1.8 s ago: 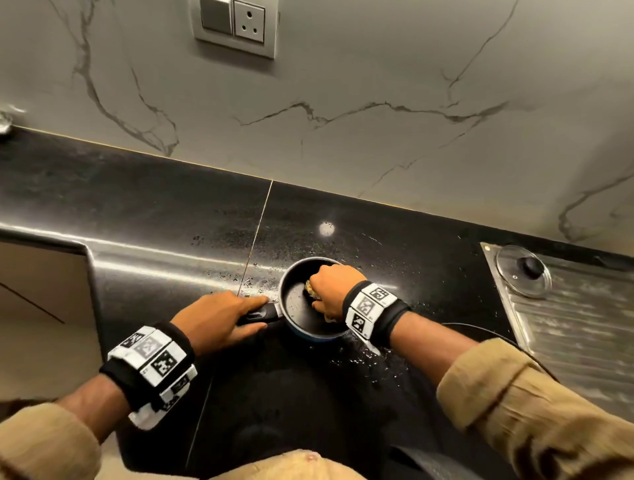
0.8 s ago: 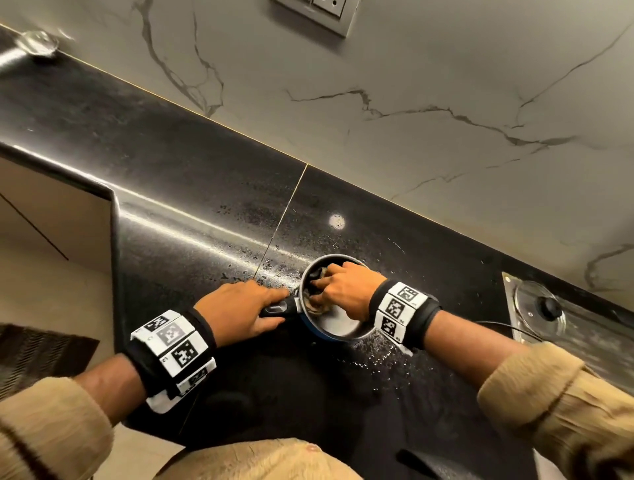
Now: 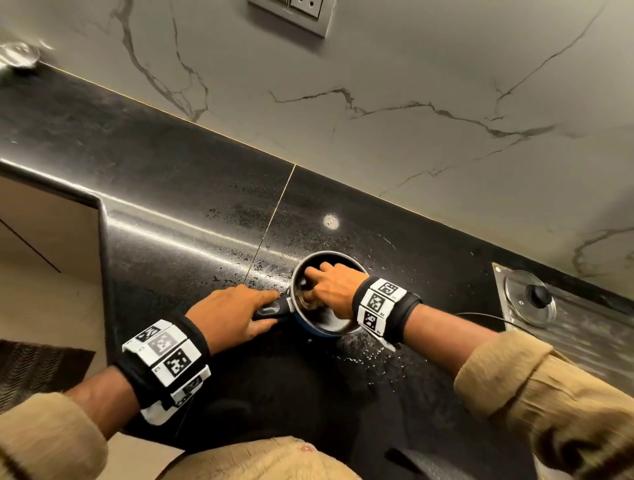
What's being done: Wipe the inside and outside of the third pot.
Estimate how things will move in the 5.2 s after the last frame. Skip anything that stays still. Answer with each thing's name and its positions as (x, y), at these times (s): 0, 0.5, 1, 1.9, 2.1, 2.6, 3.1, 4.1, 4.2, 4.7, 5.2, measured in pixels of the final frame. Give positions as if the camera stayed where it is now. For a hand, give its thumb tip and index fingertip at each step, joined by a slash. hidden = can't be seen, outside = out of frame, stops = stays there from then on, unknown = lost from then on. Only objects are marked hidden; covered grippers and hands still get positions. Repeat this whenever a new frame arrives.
small blue saucepan: (329, 294) (331, 296) (334, 298) (332, 286) (337, 275) (342, 276) (344, 276) (334, 281) (335, 280) (344, 281) (329, 288)
checkered yellow cloth: (309, 296) (314, 313) (329, 296) (361, 261) (412, 265) (361, 265) (379, 245) (377, 278) (379, 276) (394, 271) (347, 259)
left hand: (277, 315)/(283, 285) (278, 319)/(282, 296) (283, 322)/(285, 299) (281, 308)/(260, 302) (284, 303)/(257, 304) (293, 303)/(266, 308) (291, 304)/(266, 310) (267, 308)/(250, 315) (268, 305)/(255, 310) (290, 294)/(259, 324) (298, 311)/(264, 334)
right hand: (327, 303)/(307, 296) (328, 320)/(328, 320) (334, 307)/(340, 300) (381, 275)/(357, 262) (419, 273)/(412, 249) (347, 304)/(340, 280) (378, 246)/(371, 235) (378, 257)/(369, 253) (385, 257)/(377, 252) (403, 258)/(397, 250) (340, 287)/(334, 275)

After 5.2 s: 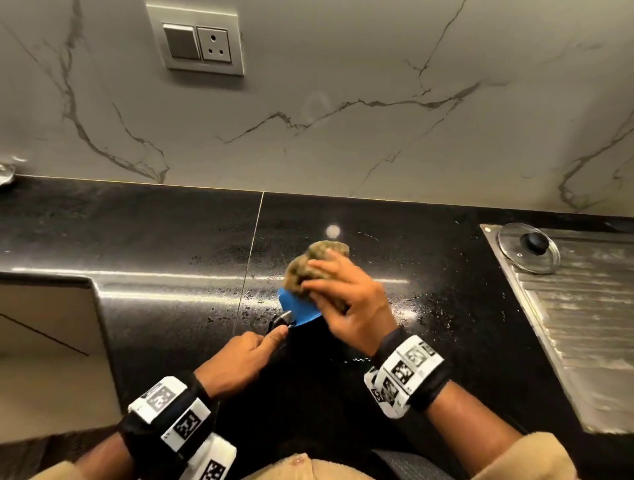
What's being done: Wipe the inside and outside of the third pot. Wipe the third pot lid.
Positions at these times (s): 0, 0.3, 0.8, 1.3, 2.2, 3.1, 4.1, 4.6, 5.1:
small blue saucepan: (309, 298) (327, 285) (318, 298) (328, 293) (326, 326) (328, 326) (323, 324) (331, 316) (376, 266)
checkered yellow cloth: (313, 265) (295, 283) (344, 261) (305, 281) (308, 306) (339, 326) (317, 286) (393, 328) (451, 347)
left hand: (286, 328)/(258, 359) (285, 328)/(260, 364) (286, 331)/(258, 361) (286, 331)/(258, 362) (287, 365)/(264, 362) (288, 366)/(265, 362) (282, 364)/(261, 371) (293, 361)/(267, 375) (348, 322)/(337, 344)
right hand: (314, 294)/(305, 285) (293, 318)/(279, 308) (344, 272)/(338, 259) (311, 307)/(298, 298) (315, 332)/(297, 311) (365, 352)/(336, 344) (328, 313)/(312, 314) (419, 346)/(392, 340) (472, 377)/(443, 360)

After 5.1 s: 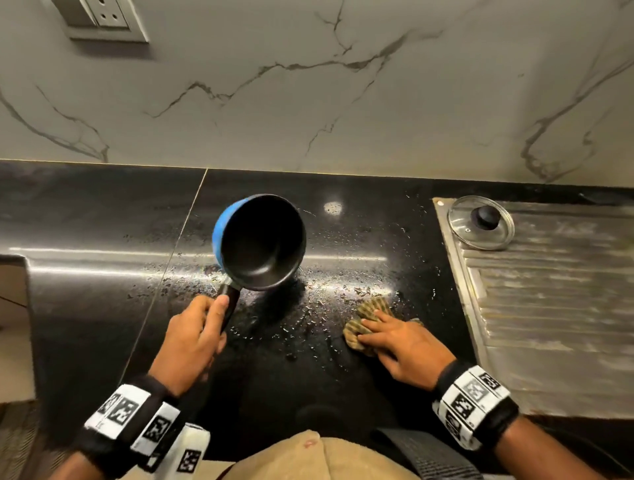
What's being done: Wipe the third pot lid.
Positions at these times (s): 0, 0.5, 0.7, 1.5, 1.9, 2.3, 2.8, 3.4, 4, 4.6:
small blue saucepan: (260, 242) (259, 255) (259, 249) (237, 237) stops
checkered yellow cloth: (367, 325) (385, 334) (385, 334) (385, 334) (385, 334) (385, 334) (385, 334) (364, 324) (316, 293) (321, 331)
glass lid with black knob: (481, 223) (481, 223) (480, 221) (436, 143) (366, 174) (330, 222) (337, 269) (294, 290) (308, 307) (309, 308)
left hand: (228, 299)/(221, 321) (231, 292)/(233, 325) (232, 284)/(233, 321) (203, 273)/(206, 280) (182, 280)/(175, 257) (266, 277)/(235, 206) (300, 272)/(295, 269) (275, 286)/(275, 290) (288, 301)/(291, 299) (289, 301)/(290, 304)
right hand: (380, 355)/(356, 337) (451, 236)/(446, 232) (476, 217)/(491, 205) (452, 125)/(432, 139) (384, 157)/(360, 155) (350, 203)/(327, 198) (344, 245)/(326, 222) (374, 337)/(359, 319) (336, 307)/(317, 294) (326, 345)/(318, 334)

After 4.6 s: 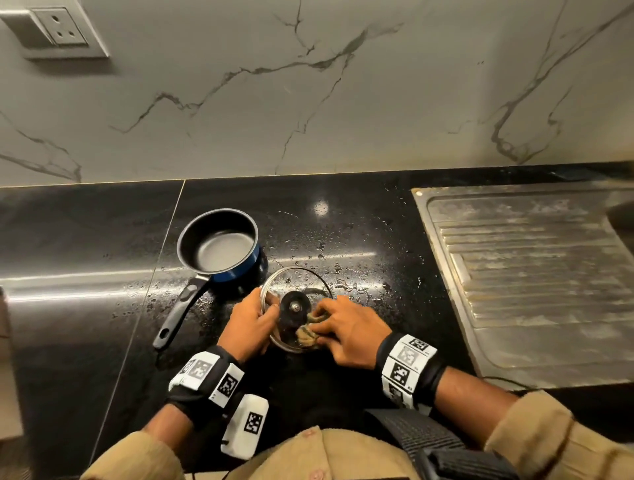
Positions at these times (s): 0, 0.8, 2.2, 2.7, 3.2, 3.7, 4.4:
checkered yellow cloth: (310, 331) (299, 334) (314, 313) (300, 294) (294, 325) (292, 294) (386, 319)
glass lid with black knob: (296, 309) (304, 314) (304, 317) (306, 320) (302, 319) (305, 320) (291, 299)
left hand: (275, 304)/(277, 306) (284, 308)/(287, 305) (282, 311)/(283, 309) (284, 311)/(284, 305) (281, 305)/(282, 304) (285, 309)/(285, 303) (287, 324)/(295, 301)
right hand: (316, 343)/(307, 334) (306, 345)/(295, 337) (317, 323)/(316, 308) (300, 298)/(302, 289) (301, 334)/(293, 324) (298, 307)/(297, 296) (374, 304)/(372, 288)

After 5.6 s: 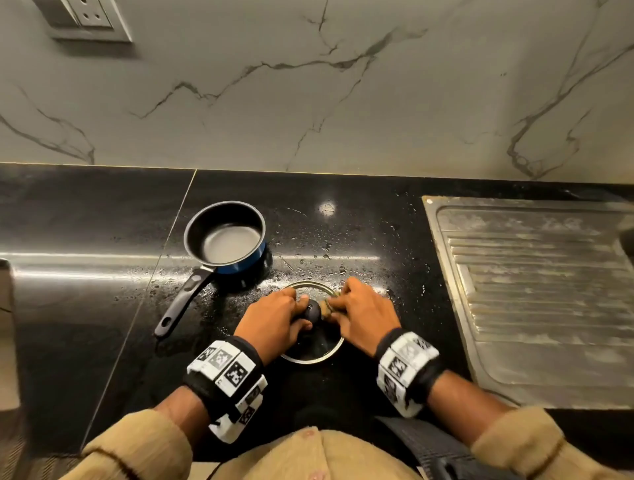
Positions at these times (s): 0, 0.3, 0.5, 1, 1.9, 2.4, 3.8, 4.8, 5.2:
checkered yellow cloth: (329, 308) (308, 290) (333, 327) (318, 294) (356, 325) (321, 295) (358, 308) (314, 295) (344, 331)
left hand: (310, 320)/(308, 296) (313, 319)/(306, 306) (313, 320)/(306, 307) (311, 324)/(301, 314) (313, 324)/(333, 309) (323, 324)/(318, 312) (333, 320)/(319, 303) (317, 338)/(317, 315) (319, 336)/(315, 309)
right hand: (328, 313)/(325, 302) (316, 296)/(312, 287) (337, 338)/(333, 326) (323, 294)/(320, 292) (356, 333)/(352, 316) (330, 298)/(321, 289) (359, 310)/(354, 295) (317, 296)/(309, 287) (345, 335)/(349, 324)

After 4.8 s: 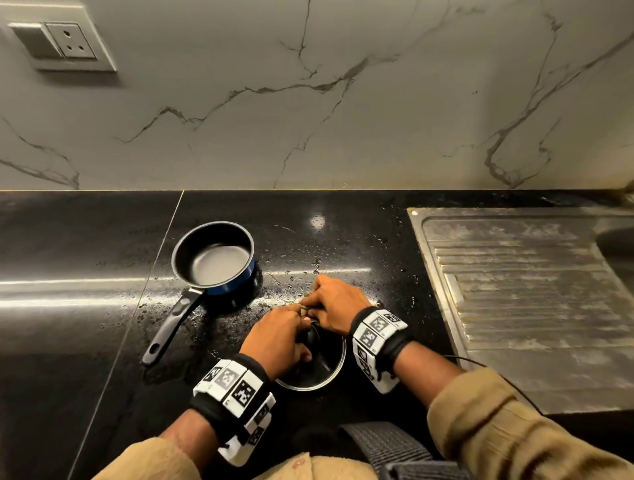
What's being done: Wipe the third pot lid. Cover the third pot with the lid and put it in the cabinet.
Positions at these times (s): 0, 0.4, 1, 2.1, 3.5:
small blue saucepan: (214, 258) (214, 258) (214, 258) (214, 258) (197, 257)
checkered yellow cloth: (305, 312) (336, 347) (312, 316) hidden (367, 355)
glass lid with black knob: (307, 347) (307, 347) (308, 346) (205, 246) (198, 248)
left hand: (310, 356)/(309, 333) (312, 353)/(306, 326) (310, 351)/(309, 328) (207, 247)/(202, 231) (200, 309)/(182, 271)
right hand: (308, 313)/(300, 304) (338, 351)/(341, 339) (315, 321)/(305, 314) unknown

